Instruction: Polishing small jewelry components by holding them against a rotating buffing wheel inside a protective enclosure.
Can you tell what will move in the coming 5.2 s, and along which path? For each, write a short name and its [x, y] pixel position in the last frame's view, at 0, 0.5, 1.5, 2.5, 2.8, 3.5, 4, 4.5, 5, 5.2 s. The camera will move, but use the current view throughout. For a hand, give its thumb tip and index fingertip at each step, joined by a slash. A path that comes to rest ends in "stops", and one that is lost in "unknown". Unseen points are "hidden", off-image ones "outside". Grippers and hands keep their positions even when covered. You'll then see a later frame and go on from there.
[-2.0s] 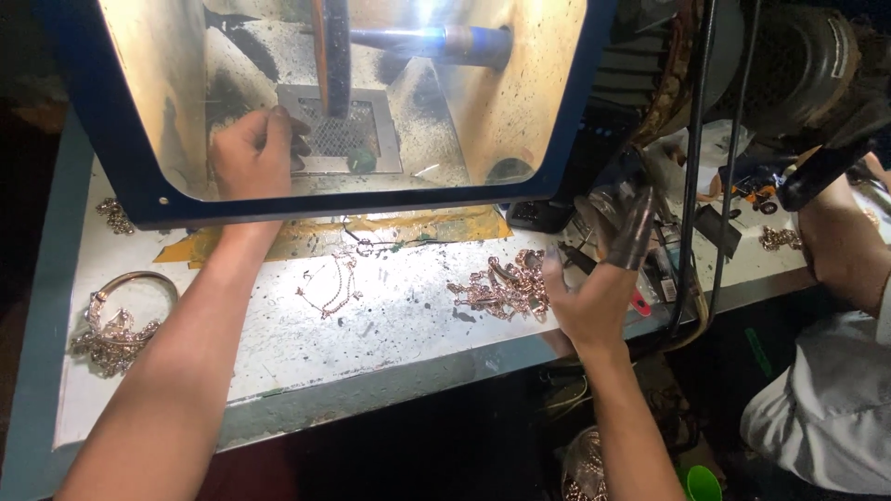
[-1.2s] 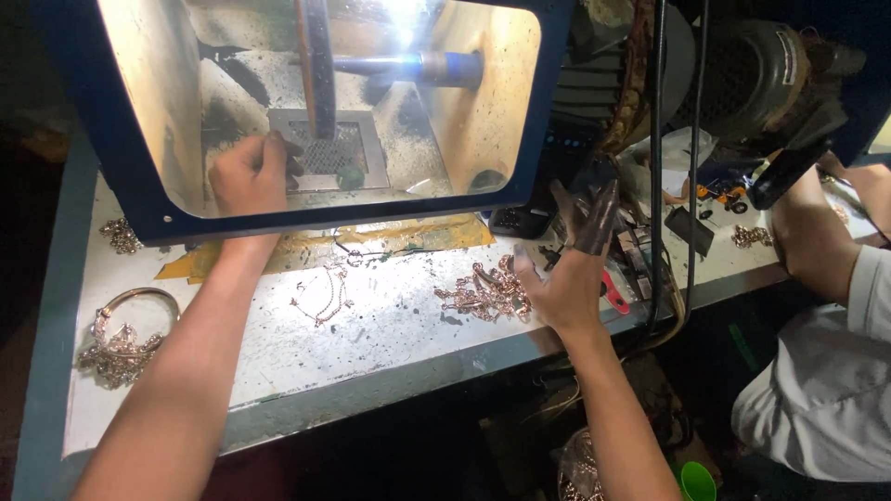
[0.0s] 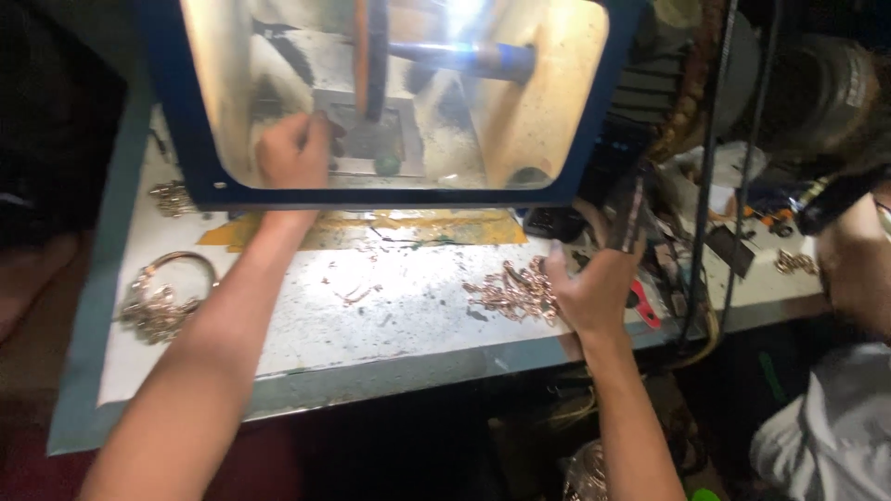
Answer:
thin rose-gold chain bracelet: [352, 284] [352, 284] [359, 285] [397, 209] [403, 206] [387, 173] [375, 159] [370, 157] [383, 154] [389, 163]
left hand: [318, 116]/[328, 140] [315, 114]/[329, 146] [322, 112]/[321, 155] [391, 168]/[386, 152] [385, 180]/[383, 158] [384, 181]/[374, 163] [371, 150]/[366, 143] [367, 142]/[366, 137] [380, 162]/[377, 135] [386, 166]/[382, 150]
right hand: [550, 245]/[572, 200] [591, 244]/[617, 216] [373, 319]/[370, 279] [367, 153]/[394, 164] [368, 169]/[390, 148] [364, 184]/[380, 139] [383, 163]/[388, 146] [362, 178]/[370, 130] [385, 162]/[397, 129] [384, 161]/[396, 126]

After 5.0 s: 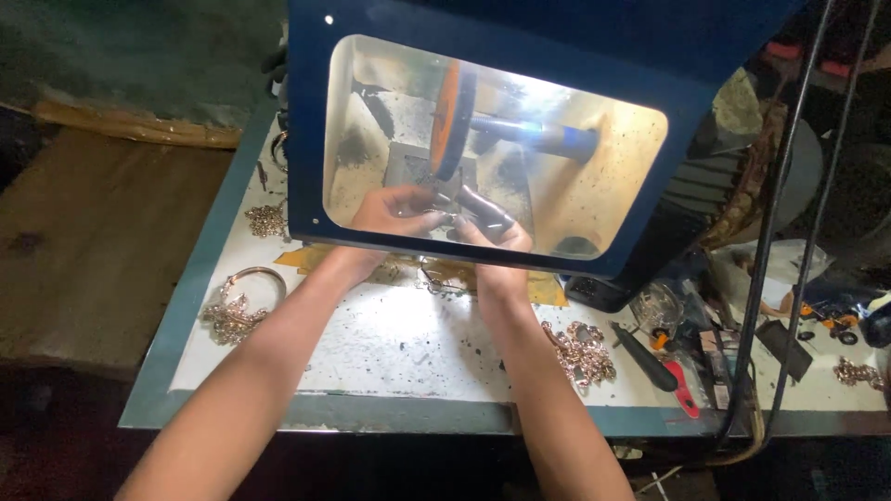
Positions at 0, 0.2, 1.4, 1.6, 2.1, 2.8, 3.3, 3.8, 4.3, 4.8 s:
thin rose-gold chain bracelet: [447, 209] [451, 217] [440, 195] [433, 189] [433, 192] [428, 202] [436, 204] [438, 207] [441, 216] [446, 211]
left hand: [443, 215]/[444, 192] [448, 220]/[446, 205] [429, 189]/[426, 176] [420, 186]/[422, 170] [416, 180]/[420, 168] [419, 184]/[422, 170] [433, 196]/[434, 179] [430, 206]/[433, 188] [429, 210]/[436, 193] [437, 215]/[439, 194]
right hand: [450, 218]/[464, 190] [449, 217]/[464, 188] [435, 195]/[440, 194] [432, 194]/[435, 190] [431, 201]/[436, 194] [427, 202]/[442, 184] [425, 210]/[455, 174] [435, 215]/[456, 178] [444, 222]/[453, 176] [463, 216]/[460, 167]

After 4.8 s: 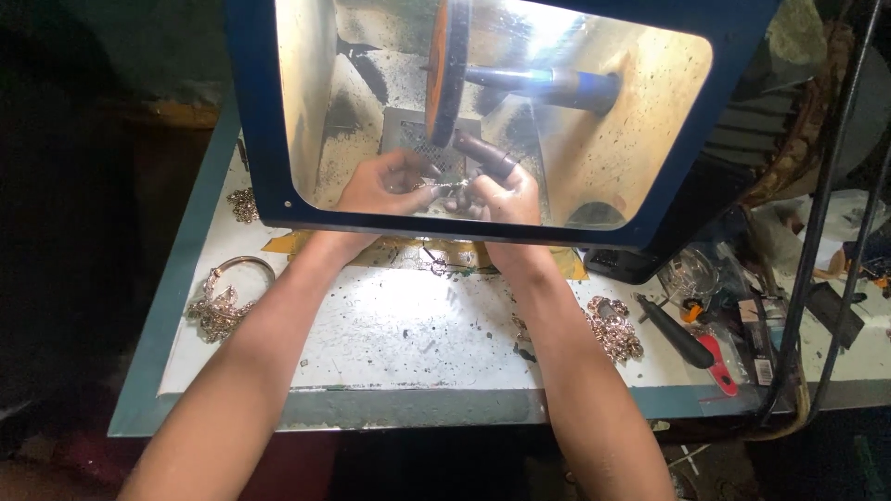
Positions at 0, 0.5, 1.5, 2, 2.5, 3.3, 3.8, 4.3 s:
thin rose-gold chain bracelet: [445, 185] [442, 175] [433, 173] [431, 169] [432, 163] [432, 165] [430, 164] [424, 155]
left hand: [436, 190]/[437, 166] [425, 168]/[428, 159] [419, 156]/[422, 143] [415, 155]/[421, 138] [420, 159]/[430, 140] [425, 167]/[432, 146] [426, 158]/[429, 142] [415, 156]/[421, 137]
right hand: [463, 190]/[457, 132] [457, 176]/[453, 131] [432, 196]/[433, 171] [432, 180]/[434, 171] [433, 161]/[437, 156] [430, 160]/[437, 155] [432, 164]/[439, 153] [420, 160]/[421, 156]

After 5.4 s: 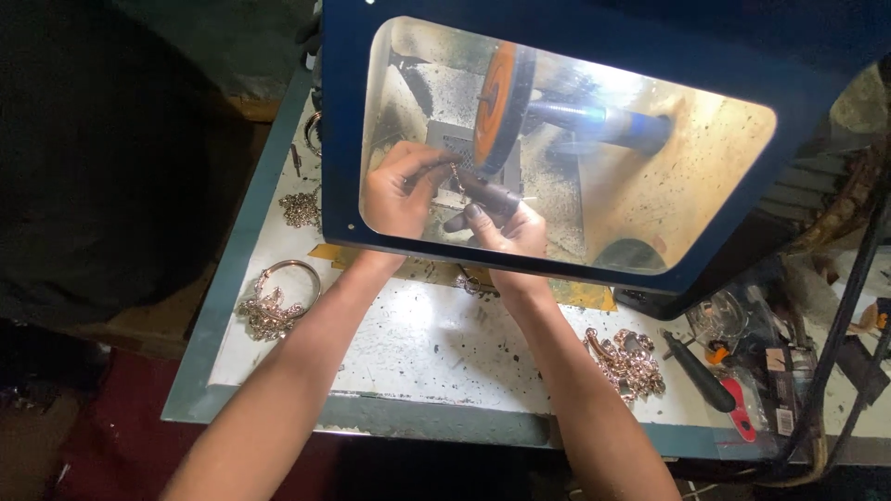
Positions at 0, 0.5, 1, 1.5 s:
left hand: [447, 161]/[456, 151] [445, 168]/[460, 160] [449, 170]/[459, 159] [462, 177]/[465, 168]
right hand: [464, 196]/[463, 177] [463, 205]/[460, 192] [457, 196]/[454, 190] [477, 200]/[464, 204]

